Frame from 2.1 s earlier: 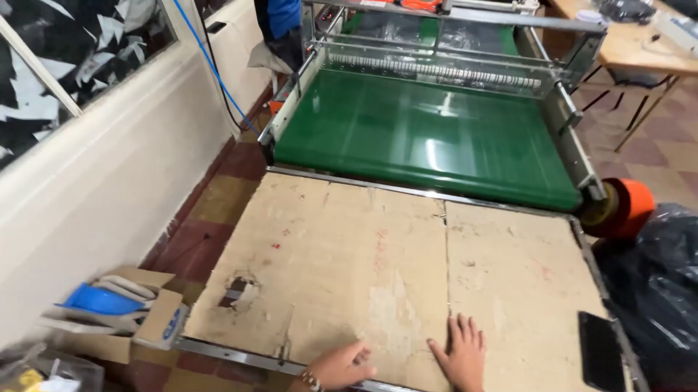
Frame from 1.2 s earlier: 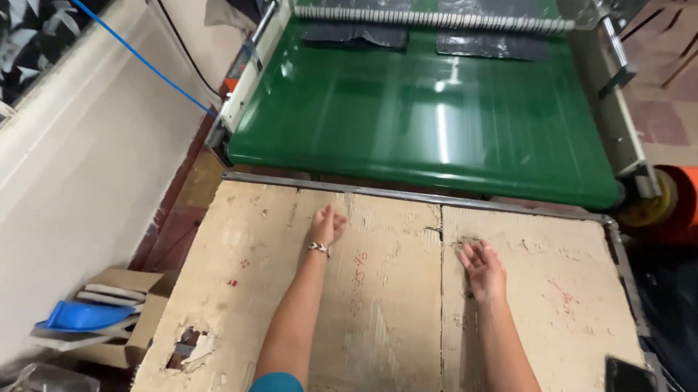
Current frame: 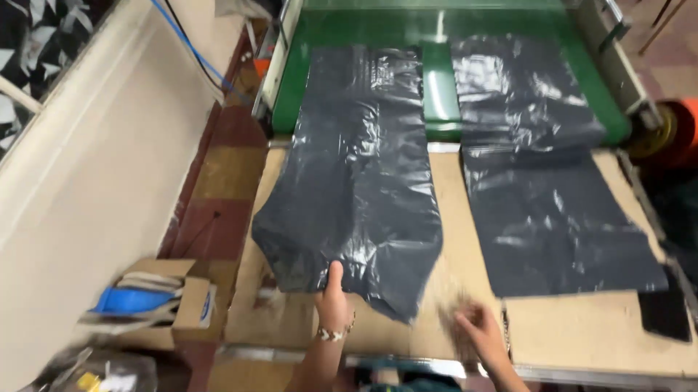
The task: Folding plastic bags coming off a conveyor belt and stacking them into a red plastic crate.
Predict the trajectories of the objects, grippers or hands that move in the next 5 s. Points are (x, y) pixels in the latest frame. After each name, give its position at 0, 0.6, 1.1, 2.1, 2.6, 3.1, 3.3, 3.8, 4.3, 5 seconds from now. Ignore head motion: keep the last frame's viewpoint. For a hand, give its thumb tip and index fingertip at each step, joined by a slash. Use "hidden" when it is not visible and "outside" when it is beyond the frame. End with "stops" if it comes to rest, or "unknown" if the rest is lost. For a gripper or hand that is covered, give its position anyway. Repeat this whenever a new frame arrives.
black plastic bag: (354, 180) (342, 250) (348, 232) (358, 231) (354, 239) (348, 277) (340, 277) (346, 281) (350, 298) (338, 283)
left hand: (336, 264)/(338, 266) (324, 220)/(315, 186) (285, 291)/(276, 295) (378, 253)/(369, 228) (298, 210)/(340, 218) (294, 244)/(280, 237) (351, 252)/(343, 228) (306, 334)/(292, 284) (341, 350)/(329, 348) (299, 265)/(288, 262)
right hand: (458, 316)/(463, 305) (425, 253)/(433, 240) (420, 296)/(434, 280) (403, 182)/(414, 153) (404, 204)/(409, 198) (421, 318)/(417, 300) (352, 265)/(355, 239) (395, 272)/(406, 244) (348, 359)/(338, 348) (443, 311)/(436, 304)

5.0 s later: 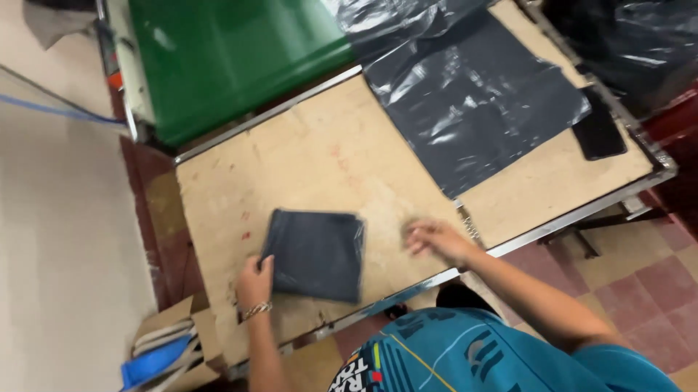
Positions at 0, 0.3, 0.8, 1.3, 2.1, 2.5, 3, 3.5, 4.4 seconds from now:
black plastic bag: (314, 255) (298, 272) stops
black plastic bag: (458, 82) (451, 63) (462, 44) (459, 47) (459, 163) (442, 162) (441, 156) (469, 193) (468, 206)
left hand: (269, 258)/(259, 260) (391, 211)/(375, 194) (493, 191)/(465, 160) (413, 189)/(414, 172) (343, 132)/(379, 134) (373, 167)/(368, 177) (368, 166)/(360, 168) (362, 160)/(385, 159) (437, 272)/(433, 270)
right hand: (411, 232)/(406, 229) (529, 96)/(551, 74) (547, 77)/(535, 45) (579, 72)/(553, 44) (516, 98)/(520, 95) (471, 94)/(493, 79) (465, 93)/(480, 80) (524, 141)/(525, 130) (476, 255)/(460, 239)

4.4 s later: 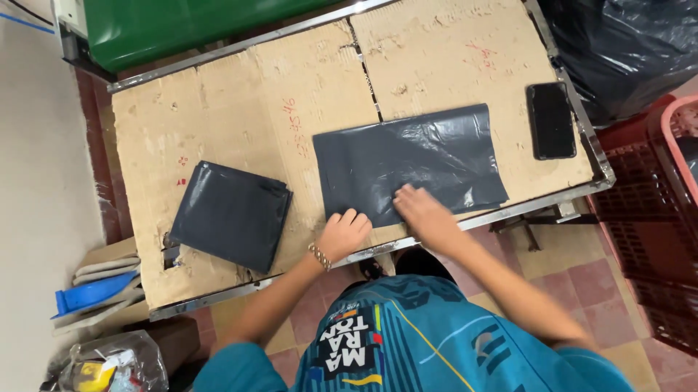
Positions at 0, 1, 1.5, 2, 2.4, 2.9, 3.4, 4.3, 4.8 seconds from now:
black plastic bag: (409, 167) (449, 160) (409, 179) (214, 212) (209, 208) (234, 210) (451, 236) outside outside
left hand: (368, 228)/(365, 226) (416, 138)/(397, 131) (356, 201)/(346, 192) (180, 194)/(169, 196) (219, 194)/(184, 176) (220, 178)/(208, 173) (444, 217)/(454, 202) (692, 271)/(686, 257) (678, 309)/(656, 285)
right hand: (409, 218)/(397, 199) (466, 208)/(460, 209) (424, 193)/(418, 189) (267, 218)/(271, 210) (247, 266)/(229, 248) (242, 257)/(229, 227) (447, 233)/(450, 212) outside outside

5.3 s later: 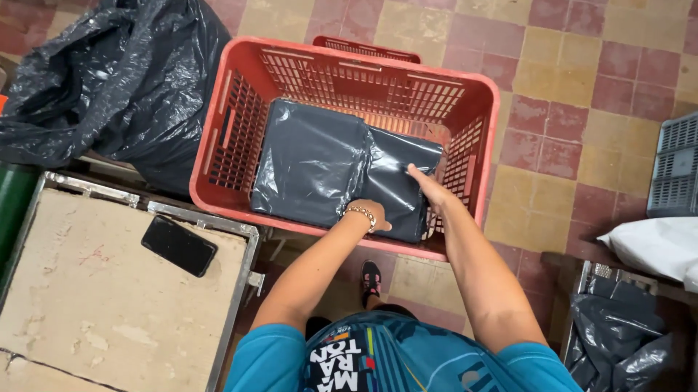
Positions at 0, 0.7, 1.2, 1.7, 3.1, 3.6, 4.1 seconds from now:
black plastic bag: (395, 183) (396, 186) (346, 243) hidden hidden hidden hidden
left hand: (392, 230)/(372, 229) (400, 224)/(383, 218) (322, 310)/(329, 304) outside outside outside outside
right hand: (413, 164)/(424, 175) (362, 177)/(364, 138) (353, 157)/(355, 138) (134, 391)/(123, 360) unknown

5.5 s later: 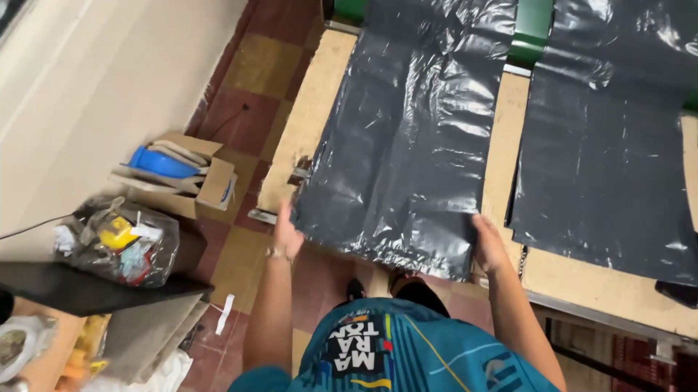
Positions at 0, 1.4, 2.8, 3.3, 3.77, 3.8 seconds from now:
black plastic bag: (409, 136) (425, 113) (422, 122) stops
left hand: (283, 193)/(301, 192) (351, 113)/(335, 107) (337, 186)/(329, 190) (389, 203)/(375, 168) (386, 125)/(377, 103) (392, 124)/(385, 101)
right hand: (473, 210)/(478, 210) (498, 111)/(510, 102) (481, 218)/(485, 220) (432, 210)/(440, 183) (472, 114)/(484, 98) (472, 106)/(485, 89)

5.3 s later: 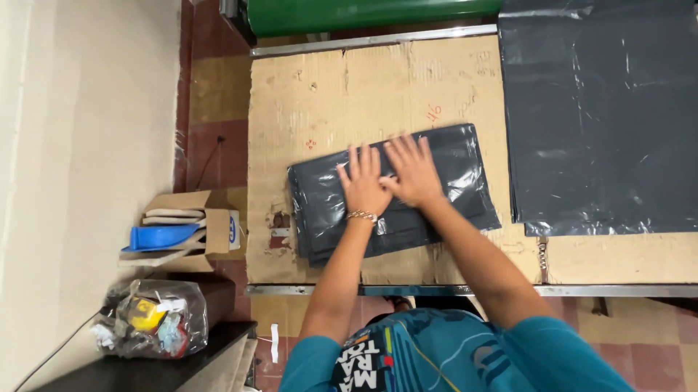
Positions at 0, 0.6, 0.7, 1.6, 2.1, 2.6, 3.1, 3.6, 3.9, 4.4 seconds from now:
black plastic bag: (393, 194) (391, 211) (397, 232) (377, 207) stops
black plastic bag: (600, 114) (600, 114) (600, 114) (590, 102) (582, 103) (581, 97) (600, 93) (643, 135) (618, 211) (524, 143)
left hand: (394, 181)/(376, 150) (374, 289)/(364, 283) (394, 276)/(388, 269) (475, 208)/(463, 185) (570, 234)/(558, 195) (559, 240)/(547, 201) (570, 255)/(543, 201) (549, 290)/(530, 288) (643, 373)/(608, 357) (473, 112)/(455, 114)
right hand: (376, 180)/(384, 142) (381, 281)/(371, 249) (394, 297)/(380, 275) (664, 156)/outside (682, 147)/outside (690, 145)/outside outside outside outside (634, 76)/(635, 72)

